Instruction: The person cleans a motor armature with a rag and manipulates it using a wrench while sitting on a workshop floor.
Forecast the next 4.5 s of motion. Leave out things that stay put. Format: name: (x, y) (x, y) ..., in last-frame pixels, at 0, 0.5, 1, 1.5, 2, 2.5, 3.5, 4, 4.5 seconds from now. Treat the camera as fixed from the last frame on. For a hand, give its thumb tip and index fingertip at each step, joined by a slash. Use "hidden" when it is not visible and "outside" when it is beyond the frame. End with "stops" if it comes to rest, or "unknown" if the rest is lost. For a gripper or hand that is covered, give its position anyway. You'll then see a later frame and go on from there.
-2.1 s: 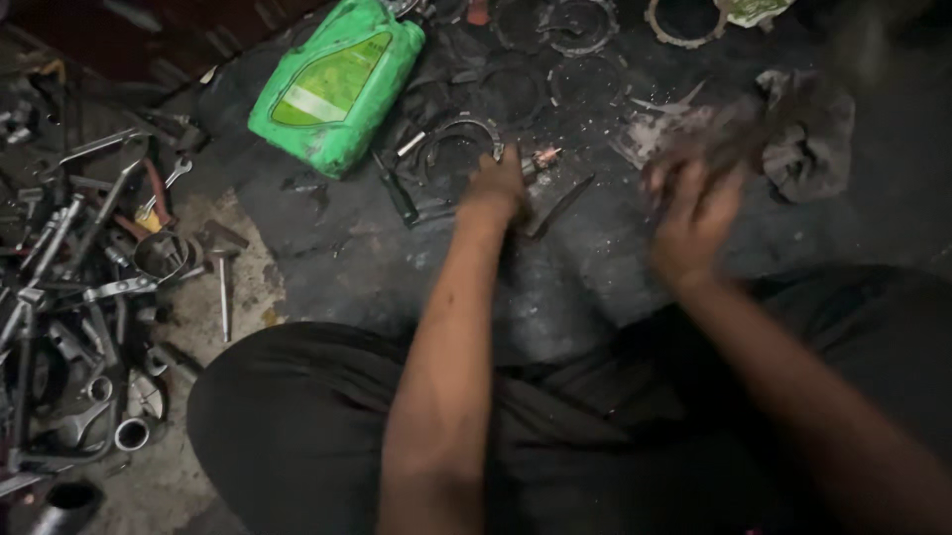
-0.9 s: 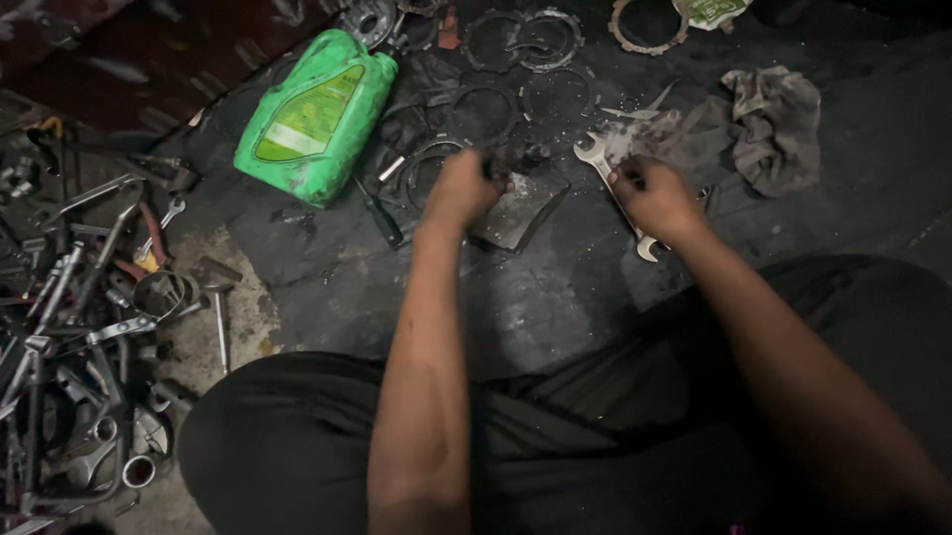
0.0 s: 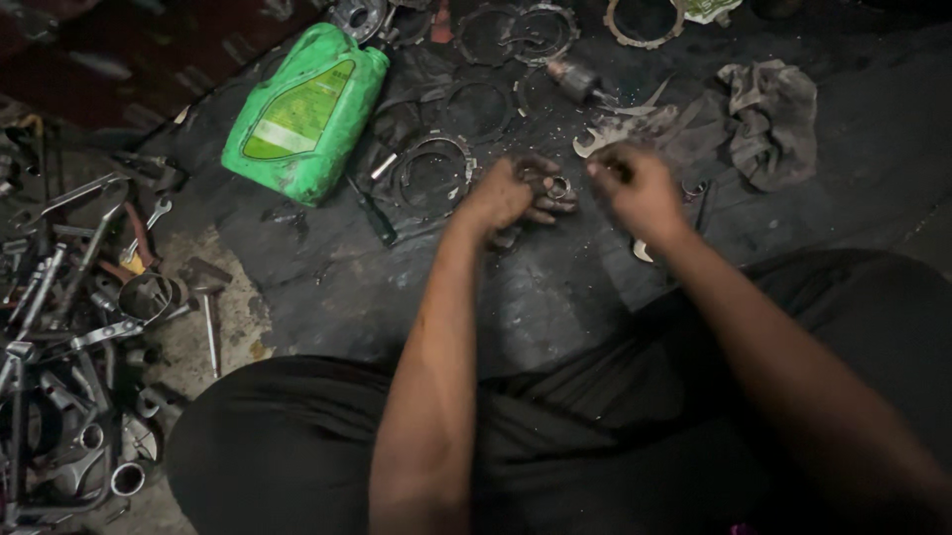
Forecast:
dirty grey rag: (741, 128) (738, 138) (728, 137) (706, 151) (685, 147) (705, 153) (707, 156) (707, 162) (708, 154)
small metal ring: (556, 187) (528, 170) (533, 169) (560, 172) (564, 162) (573, 154) (575, 164) (588, 161) (584, 159)
left hand: (550, 179)/(557, 174) (522, 169)/(522, 168) (526, 168)/(529, 173) (546, 172)/(543, 169) (554, 161)/(552, 162) (569, 158)/(570, 155) (563, 181)/(560, 162) (586, 166)/(582, 162) (579, 170)/(580, 154)
right hand: (599, 167)/(599, 159) (668, 138)/(675, 124) (676, 127)/(682, 112) (619, 142)/(612, 130) (711, 113)/(702, 115) (621, 143)/(615, 133) (588, 173)/(590, 144) (600, 163)/(607, 122) (595, 167)/(605, 125)

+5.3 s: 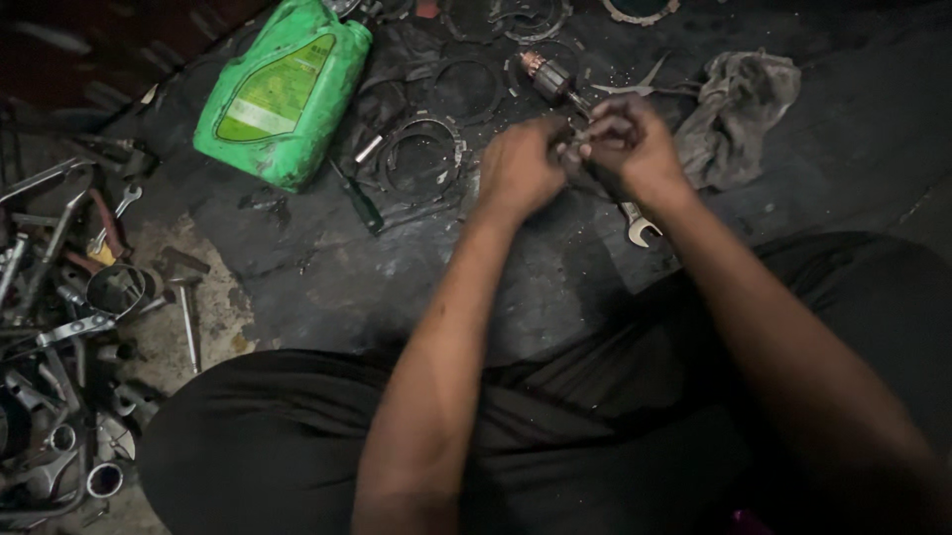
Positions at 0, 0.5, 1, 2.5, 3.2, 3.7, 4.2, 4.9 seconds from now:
dirty grey rag: (708, 131) (714, 128) (705, 133) (706, 130) (706, 135) (711, 131) (707, 125) (688, 124)
left hand: (571, 150)/(565, 131) (567, 125)/(552, 112) (587, 155)/(583, 150) (572, 144)/(572, 138) (580, 161)/(561, 157) (569, 158)/(569, 132) (572, 133)/(568, 120) (582, 127)/(568, 116)
right hand: (585, 150)/(596, 112) (602, 128)/(627, 91) (599, 124)/(620, 90) (587, 132)/(608, 106) (577, 160)/(595, 137) (606, 124)/(624, 107) (612, 121)/(621, 92) (594, 124)/(612, 103)

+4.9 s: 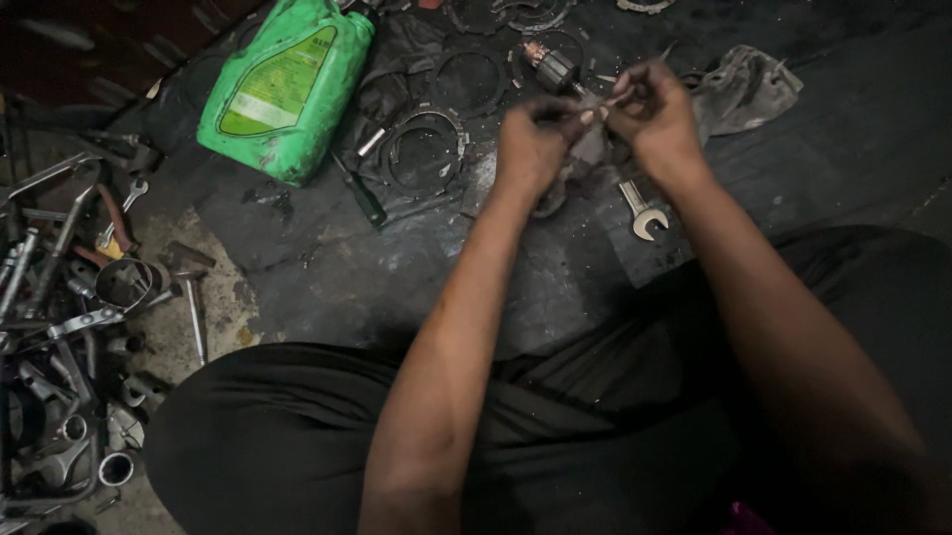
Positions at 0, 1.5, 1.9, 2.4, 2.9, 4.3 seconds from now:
dirty grey rag: (696, 113) (649, 123) (662, 114) (802, 98) (801, 88) (306, 227)
small metal ring: hidden hidden (550, 98) (566, 133) (676, 152) hidden
left hand: (588, 117)/(573, 106) (576, 107)/(576, 101) (537, 94)/(539, 98) (557, 123)/(551, 121) (604, 169)/(619, 147) (440, 101)/(400, 59)
right hand: (600, 114)/(619, 92) (606, 101)/(622, 75) (705, 49)/(700, 50) outside/(942, 28) (871, 31)/(881, 7) (638, 205)/(643, 192)

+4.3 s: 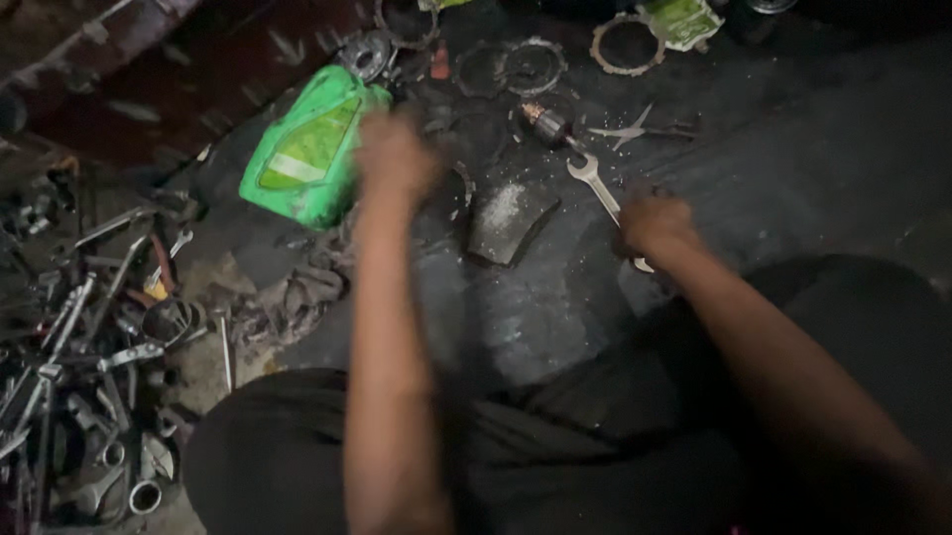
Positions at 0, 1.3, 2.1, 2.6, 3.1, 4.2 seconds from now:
motor armature with copper end: (547, 126) (487, 210) (455, 236) (467, 219) (492, 214) (491, 211)
large open-ended wrench: (611, 208) (611, 208) (623, 216) (633, 202) (572, 173) (732, 134)
left hand: (446, 151)/(414, 117) (481, 192)/(454, 203) (468, 266)/(432, 216) (469, 245)/(439, 211) (504, 232)/(475, 200) (499, 236)/(462, 193)
right hand: (629, 241)/(635, 230) (634, 231)/(646, 217) (645, 239)/(649, 203) (651, 216)/(659, 182) (594, 207)/(595, 178) (720, 148)/(711, 149)

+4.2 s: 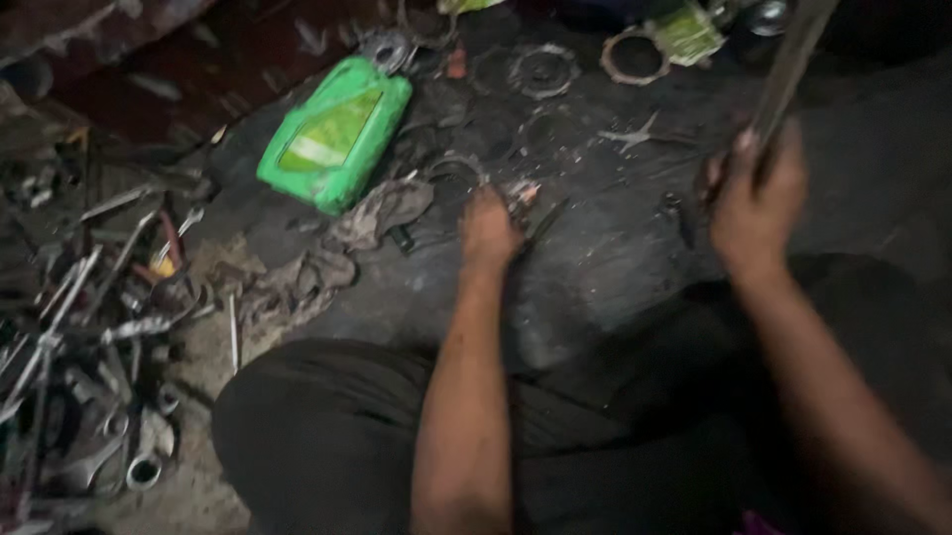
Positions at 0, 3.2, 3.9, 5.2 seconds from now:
large open-ended wrench: (785, 77) (564, 223) (707, 48) (581, 193)
right hand: (744, 127)/(735, 130) (607, 237)/(611, 230) (691, 94)/(673, 96) (606, 208)/(617, 211)

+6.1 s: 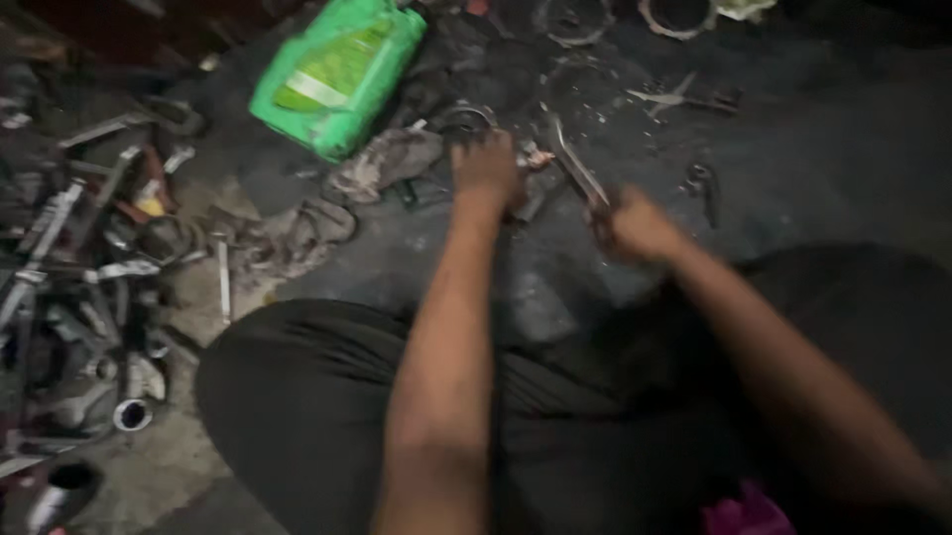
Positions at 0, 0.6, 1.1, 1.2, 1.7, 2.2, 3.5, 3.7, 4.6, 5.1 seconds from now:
motor armature with copper end: (524, 159) (538, 151) (532, 145) (531, 145) (530, 144) (538, 145) (537, 143) (533, 140) (517, 84) (509, 90)
large open-ended wrench: (580, 172) (765, 98) (687, 126) (715, 94) (601, 112) (648, 108) (606, 179) (659, 84) (673, 109) (666, 112)
left hand: (521, 183)/(498, 131) (537, 181)/(511, 126) (537, 172)/(508, 126) (539, 172)/(509, 129) (532, 174)/(506, 133) (539, 147)/(507, 127) (534, 153)/(507, 127) (536, 157)/(501, 123) (512, 79)/(517, 83) (500, 77)/(512, 91)
right hand: (601, 192)/(595, 200) (734, 132)/(728, 130) (681, 137)/(668, 153) (703, 120)/(690, 135) (624, 142)/(623, 159) (660, 140)/(655, 163) (644, 192)/(648, 190) (654, 135)/(651, 155) (675, 135)/(667, 159) (669, 137)/(661, 160)

